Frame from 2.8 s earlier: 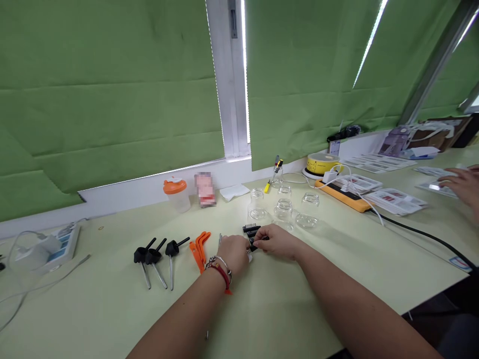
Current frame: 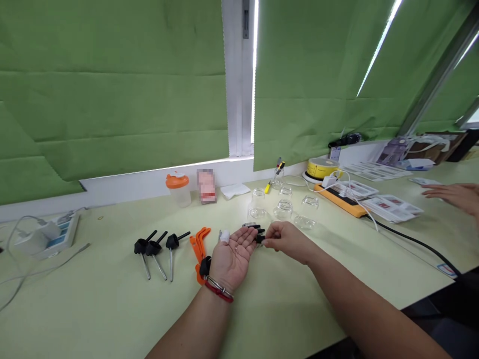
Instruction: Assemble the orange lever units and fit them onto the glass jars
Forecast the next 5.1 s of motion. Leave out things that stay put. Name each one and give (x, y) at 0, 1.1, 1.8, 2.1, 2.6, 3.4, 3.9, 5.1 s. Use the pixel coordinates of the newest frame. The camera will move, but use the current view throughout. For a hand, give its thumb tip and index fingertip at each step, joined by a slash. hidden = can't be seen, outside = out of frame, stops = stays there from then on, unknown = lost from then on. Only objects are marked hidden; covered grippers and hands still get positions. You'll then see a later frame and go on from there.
black plastic tube: (260, 238) (260, 238) (260, 238) (264, 248) (262, 249) (260, 250) (260, 250) (261, 242)
small metal spring: (260, 245) (256, 245) (258, 237) stops
left hand: (228, 230)/(245, 226) (244, 227)/(257, 225) (248, 245)/(253, 246) (246, 245)/(251, 244) (248, 246)/(253, 246) (251, 245)/(255, 242) (253, 242)/(256, 243) (253, 245)/(253, 237)
right hand: (262, 242)/(267, 241) (249, 253)/(247, 259) (266, 238)/(265, 240) (265, 238)/(264, 241) (264, 237)/(262, 240) (262, 231)/(263, 232) (260, 234)/(258, 230) (268, 237)/(261, 240)

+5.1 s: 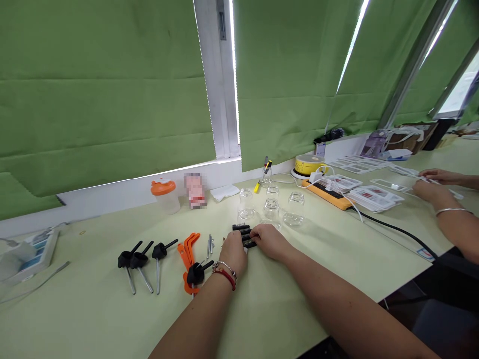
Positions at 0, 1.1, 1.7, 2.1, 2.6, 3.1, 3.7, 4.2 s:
black pump head with metal tube: (195, 273) (197, 274) (198, 280) (199, 292) (186, 268) (217, 230) (185, 254) (99, 275)
orange plastic lever: (187, 284) (207, 292) (199, 269) (206, 285) (176, 279) (173, 268) (176, 263) (179, 258)
left hand: (242, 248)/(243, 240) (199, 282)/(189, 292) (191, 293)/(193, 290) (189, 303)/(198, 294) (185, 280)/(186, 273) (171, 263)/(170, 266) (178, 262)/(179, 242) (104, 282)/(101, 281)
right hand: (257, 238)/(251, 242) (217, 268)/(213, 267) (208, 283)/(214, 288) (203, 246)/(207, 253) (198, 254)/(193, 260) (216, 226)/(219, 233) (195, 254)/(194, 254) (201, 279)/(198, 278)

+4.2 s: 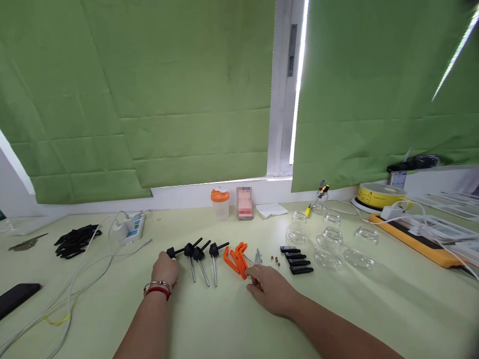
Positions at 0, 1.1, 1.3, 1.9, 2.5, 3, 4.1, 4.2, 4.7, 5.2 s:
left hand: (175, 260)/(171, 259) (186, 307)/(176, 283) (187, 302)/(177, 281) (187, 304)/(178, 282) (191, 305)/(180, 281) (210, 314)/(197, 284) (211, 258)/(223, 247) (211, 258)/(223, 248) (207, 263)/(218, 260) (222, 263)/(224, 248)
right hand: (252, 286)/(248, 284) (315, 296)/(326, 271) (313, 297)/(327, 274) (315, 296)/(331, 274) (263, 297)/(262, 270) (263, 299)/(256, 274) (263, 293)/(262, 271) (263, 293)/(262, 271) (263, 293)/(262, 272) (285, 270)/(279, 263)

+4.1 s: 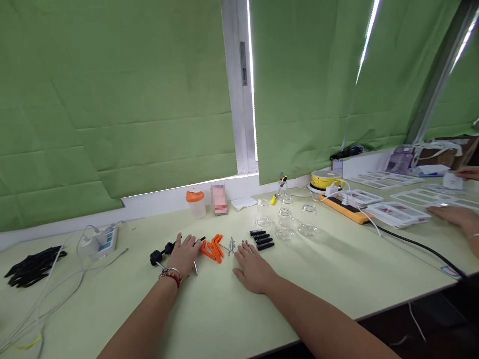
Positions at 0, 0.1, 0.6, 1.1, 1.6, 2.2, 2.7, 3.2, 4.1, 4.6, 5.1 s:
black pump head with metal tube: hidden hidden hidden (196, 246) (204, 266) (209, 274) (208, 269) stops
left hand: (189, 252)/(201, 242) (190, 252)/(201, 242) (187, 257)/(197, 253) (198, 252)/(200, 240) (205, 255)/(212, 258) (212, 261)/(213, 270) (215, 266)/(215, 263) (215, 264)/(219, 261) (216, 269)/(219, 263) (218, 276)/(221, 262) (219, 276)/(222, 262)
right hand: (234, 269)/(234, 253) (234, 269)/(235, 254) (235, 269)/(235, 254) (252, 248)/(248, 244) (247, 245)/(250, 247) (251, 244)/(250, 248) (250, 255)/(248, 254) (244, 254)/(247, 252) (241, 256)/(243, 254) (241, 253)/(243, 260) (241, 251)/(244, 262)

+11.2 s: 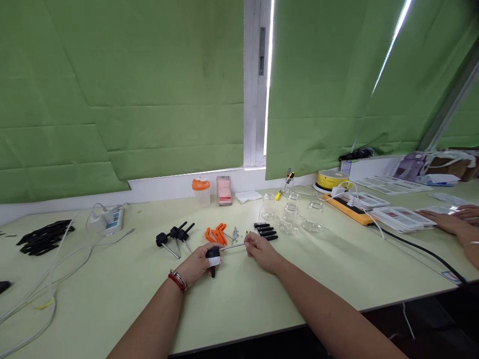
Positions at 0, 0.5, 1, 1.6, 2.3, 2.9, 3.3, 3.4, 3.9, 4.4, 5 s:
black pump head with metal tube: (213, 254) (213, 255) (213, 254) (214, 254) (213, 255) (213, 254) (213, 255) (214, 255) (214, 255) (213, 255) (203, 245)
left hand: (224, 259)/(225, 249) (224, 259)/(225, 248) (224, 259)/(225, 248) (224, 259)/(225, 248) (224, 259)/(225, 248) (223, 260)/(225, 248) (224, 260)/(225, 249) (223, 260)/(225, 249) (223, 260)/(225, 248) (222, 260)/(225, 248) (214, 247)/(213, 236)

